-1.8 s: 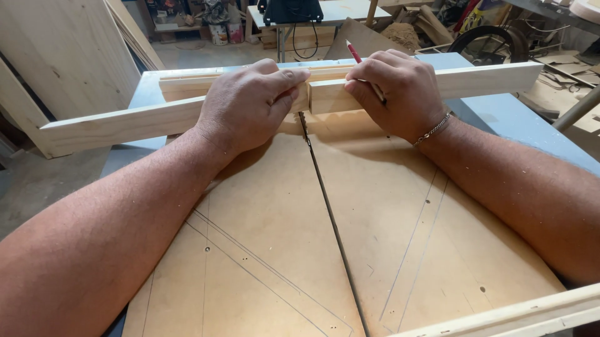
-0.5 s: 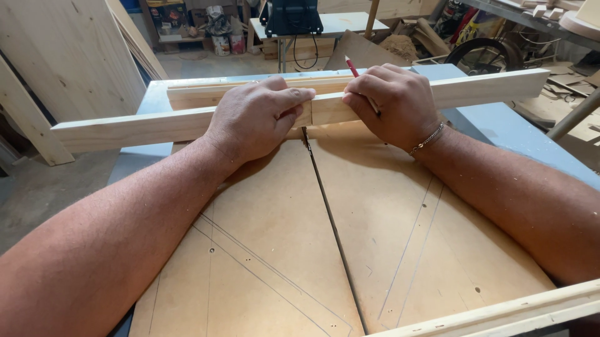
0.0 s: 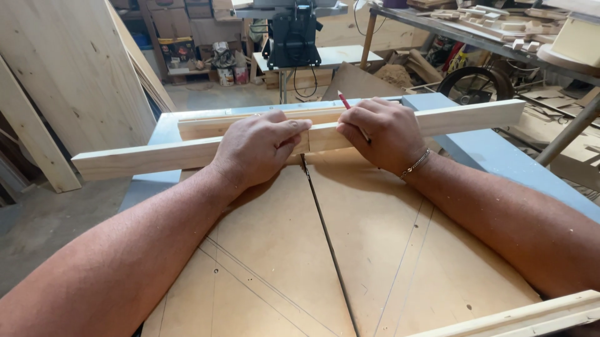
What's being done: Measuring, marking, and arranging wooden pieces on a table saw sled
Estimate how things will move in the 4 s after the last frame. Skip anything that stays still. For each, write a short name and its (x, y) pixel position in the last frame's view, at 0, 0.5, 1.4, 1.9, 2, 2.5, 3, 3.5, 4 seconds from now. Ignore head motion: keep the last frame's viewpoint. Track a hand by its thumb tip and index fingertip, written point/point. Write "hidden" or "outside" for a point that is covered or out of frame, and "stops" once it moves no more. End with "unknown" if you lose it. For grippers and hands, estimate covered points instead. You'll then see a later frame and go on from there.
pine strip with a dark knot: (193, 153) (193, 152) (193, 153) (192, 153) (192, 153) (192, 152) (176, 149) (185, 155) (185, 156)
plain pine strip: (420, 124) (420, 123) (419, 124) (420, 124) (420, 123) (416, 124) (408, 133) (403, 134) (401, 135)
red pencil: (353, 116) (353, 116) (354, 117) (354, 117) (354, 117) (354, 116) (353, 122) (346, 123) (345, 126)
left hand: (298, 138)/(308, 124) (298, 137)/(308, 124) (297, 137)/(307, 123) (298, 137)/(307, 124) (298, 137)/(307, 124) (299, 135)/(306, 121) (284, 133)/(294, 122) (297, 141)/(304, 133) (289, 149)/(311, 133)
right hand: (339, 122)/(341, 123) (339, 122)/(341, 123) (338, 123)/(341, 122) (338, 123)/(341, 123) (338, 123)/(341, 122) (339, 122)/(340, 121) (341, 129)/(340, 124) (336, 136)/(334, 129) (339, 136)/(334, 133)

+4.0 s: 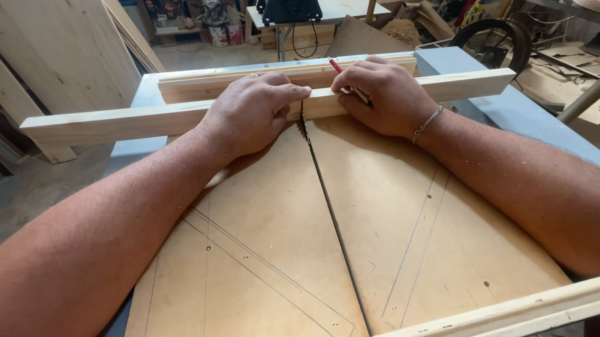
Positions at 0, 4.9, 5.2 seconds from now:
pine strip with a dark knot: (167, 119) (187, 124) (183, 120)

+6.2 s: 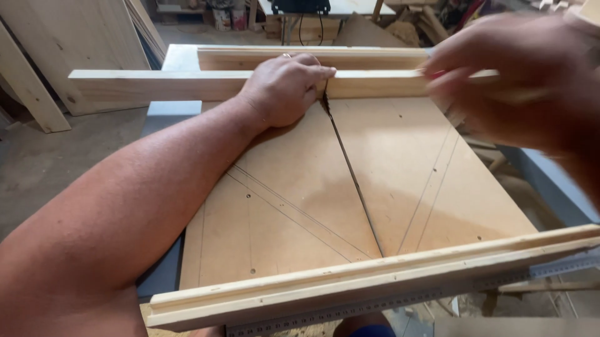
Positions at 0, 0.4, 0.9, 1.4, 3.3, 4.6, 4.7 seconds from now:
pine strip with a dark knot: (199, 85) (198, 81) (192, 89) (213, 90) (213, 91) (200, 90) (200, 90)
plain pine strip: (414, 83) (418, 82) (425, 89) (421, 88) hidden (426, 87) (426, 87)
red pencil: (478, 84) (360, 84) (382, 76) (385, 81) hidden (352, 108) (352, 108)
right hand: (433, 86)/(429, 76) (340, 90)/(344, 86) (364, 77)/(361, 75) (370, 83)/(365, 79) unknown

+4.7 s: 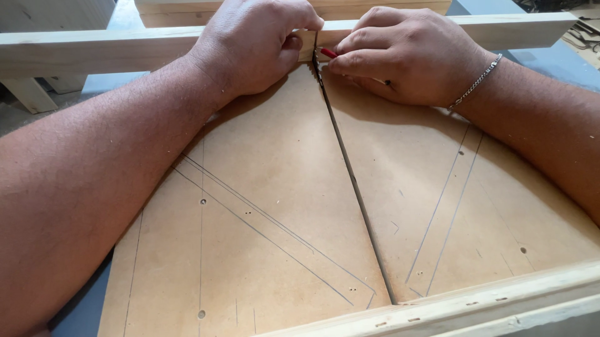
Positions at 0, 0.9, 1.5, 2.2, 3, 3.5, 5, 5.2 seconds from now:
pine strip with a dark knot: (145, 50) (144, 46) (149, 43) (154, 44) (156, 45) (154, 44) (133, 47) (134, 47)
red pencil: (352, 65) (363, 64) (385, 1) (385, 3) (383, 2) (383, 3) (345, 58) (344, 58)
right hand: (341, 73)/(332, 71) (347, 69)/(343, 68) (373, 25)/(361, 21) (375, 25)/(361, 23) (374, 27)/(360, 22) (374, 28)/(361, 24) (341, 67)/(331, 64) (342, 65)/(332, 64)

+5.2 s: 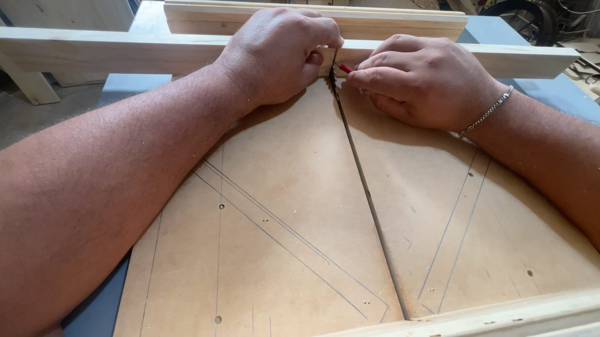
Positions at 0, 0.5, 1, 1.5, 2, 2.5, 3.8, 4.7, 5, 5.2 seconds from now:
pine strip with a dark knot: (161, 54) (161, 54) (161, 54) (162, 54) (162, 53) (173, 51) (236, 72) (220, 67) (206, 71) (203, 73)
plain pine strip: (459, 59) (459, 59) (459, 59) (459, 59) (459, 59) (468, 58) (481, 87) (455, 76) (442, 80) (438, 80)
red pencil: (365, 80) (365, 80) (366, 80) (363, 81) (363, 79) (404, 22) (374, 74) (427, 129) (390, 164) (385, 168)
left hand: (313, 55)/(335, 46) (313, 56)/(336, 46) (313, 55)/(336, 48) (312, 56)/(336, 48) (310, 56)/(336, 48) (311, 56)/(336, 45) (321, 129)/(305, 118) (327, 125)/(311, 118) stops
right hand: (362, 86)/(352, 84) (363, 86)/(351, 85) (364, 87)/(355, 86) (362, 87)/(350, 85) (361, 86)/(349, 83) (383, 45)/(383, 32) (359, 125)/(370, 107) (402, 145)/(398, 135) (373, 163)/(365, 166) (370, 171)/(362, 166)

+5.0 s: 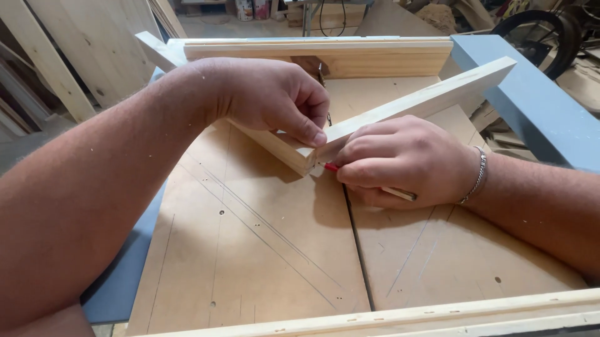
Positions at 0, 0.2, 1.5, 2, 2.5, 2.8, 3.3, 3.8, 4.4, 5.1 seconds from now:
pine strip with a dark knot: (217, 103) (215, 105) (219, 105) (220, 102) (215, 128) (178, 149) (180, 149) (175, 153) stops
plain pine strip: (420, 106) (416, 106) (421, 106) (426, 106) (471, 125) (489, 139) (501, 147) (497, 155) (480, 155) (481, 154)
red pencil: (367, 181) (365, 184) (361, 183) (386, 181) (378, 139) (375, 136) (374, 135) (378, 140) (381, 139) (385, 138)
left hand: (322, 144)/(307, 140) (321, 146)/(308, 140) (321, 143)/(306, 139) (320, 143)/(304, 140) (293, 177)/(300, 147) (300, 184)/(278, 144) (313, 173)/(319, 124) (291, 155)/(328, 130) (289, 155)/(316, 135) (293, 155)/(330, 133)
right hand: (351, 180)/(348, 182) (350, 187)/(346, 182) (353, 191)/(340, 178) (365, 184)/(359, 170) (354, 143)/(359, 138) (355, 146)/(366, 135) (354, 143)/(372, 134) (354, 143)/(372, 139) (353, 140)/(371, 140) (358, 138)/(377, 140)

